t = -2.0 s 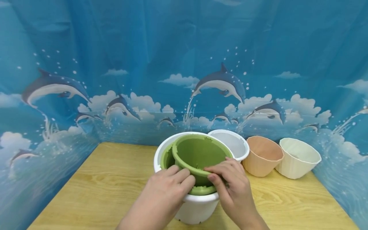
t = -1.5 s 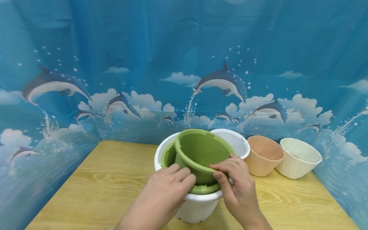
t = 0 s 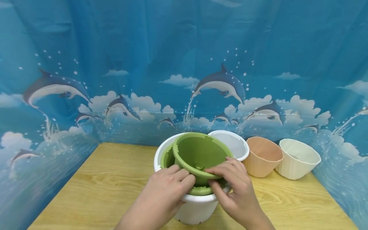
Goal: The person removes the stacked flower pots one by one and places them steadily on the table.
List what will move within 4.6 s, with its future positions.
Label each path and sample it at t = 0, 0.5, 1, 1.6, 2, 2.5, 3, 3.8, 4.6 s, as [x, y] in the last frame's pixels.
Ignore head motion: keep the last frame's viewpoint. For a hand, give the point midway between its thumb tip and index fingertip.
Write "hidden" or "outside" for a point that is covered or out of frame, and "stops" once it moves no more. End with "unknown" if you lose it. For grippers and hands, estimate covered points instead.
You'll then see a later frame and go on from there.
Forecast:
small green flower pot: [202, 158] [203, 159] [203, 157] [205, 156] [207, 153] [208, 152] [211, 150] [217, 146] [225, 143]
right hand: [208, 177] [207, 177] [207, 174] [211, 174] [216, 172] [219, 173] [223, 171] [234, 171] [246, 169]

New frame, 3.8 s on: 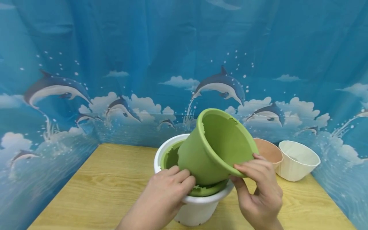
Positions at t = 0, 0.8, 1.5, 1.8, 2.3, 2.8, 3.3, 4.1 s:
small green flower pot: [217, 148] [225, 144] [233, 141] [240, 139] [248, 138] [256, 138] [261, 140] [265, 146]
right hand: [234, 172] [246, 170] [258, 169] [265, 169] [273, 167] [278, 160] [275, 155] [276, 152]

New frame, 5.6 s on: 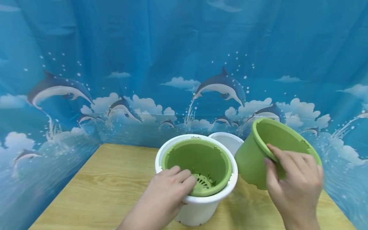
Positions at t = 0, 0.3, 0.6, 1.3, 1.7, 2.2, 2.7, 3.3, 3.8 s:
small green flower pot: [274, 153] [273, 159] [273, 165] [264, 184] [259, 191] [259, 196] [266, 199] [279, 200] [288, 197]
right hand: [269, 152] [264, 155] [262, 158] [251, 168] [242, 172] [240, 179] [240, 181] [251, 184] [259, 179]

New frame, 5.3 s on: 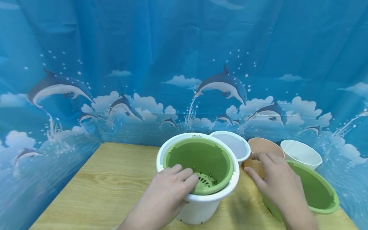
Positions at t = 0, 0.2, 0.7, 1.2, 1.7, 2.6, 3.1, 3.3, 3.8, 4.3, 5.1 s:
large green flower pot: [198, 166] [198, 166] [198, 166] [199, 166] [200, 166] [200, 166] [203, 166] [203, 165] [203, 164] [205, 162] [206, 162]
left hand: [193, 192] [193, 191] [194, 191] [194, 192] [194, 191] [191, 201] [191, 201] stops
right hand: [246, 165] [233, 170] [204, 188] [204, 191] [202, 190] [200, 190] [201, 188] [200, 187] [202, 183] [206, 180] [207, 178]

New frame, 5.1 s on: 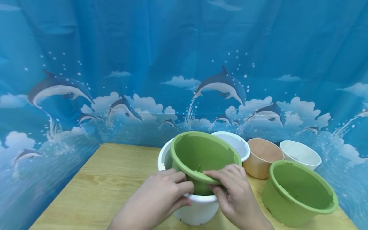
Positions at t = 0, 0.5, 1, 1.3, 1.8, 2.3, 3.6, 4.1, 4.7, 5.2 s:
large green flower pot: [205, 162] [205, 162] [206, 160] [208, 160] [208, 159] [208, 159] [214, 153] [220, 149] [226, 144] [235, 139]
right hand: [206, 178] [207, 178] [209, 178] [209, 179] [211, 176] [212, 179] [224, 176] [235, 174] [248, 172] [264, 168]

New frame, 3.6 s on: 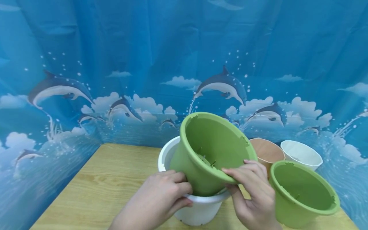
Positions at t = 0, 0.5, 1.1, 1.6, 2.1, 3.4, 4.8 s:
large green flower pot: [214, 154] [220, 150] [227, 145] [236, 140] [249, 136] [262, 140] [267, 165]
large white flower pot: [198, 180] [199, 180] [199, 180] [199, 180] [199, 180] [182, 179] [174, 172]
left hand: [193, 204] [192, 203] [193, 203] [193, 203] [193, 203] [191, 206] [182, 194]
right hand: [224, 178] [236, 176] [249, 173] [265, 169] [283, 166] [281, 154] [266, 167]

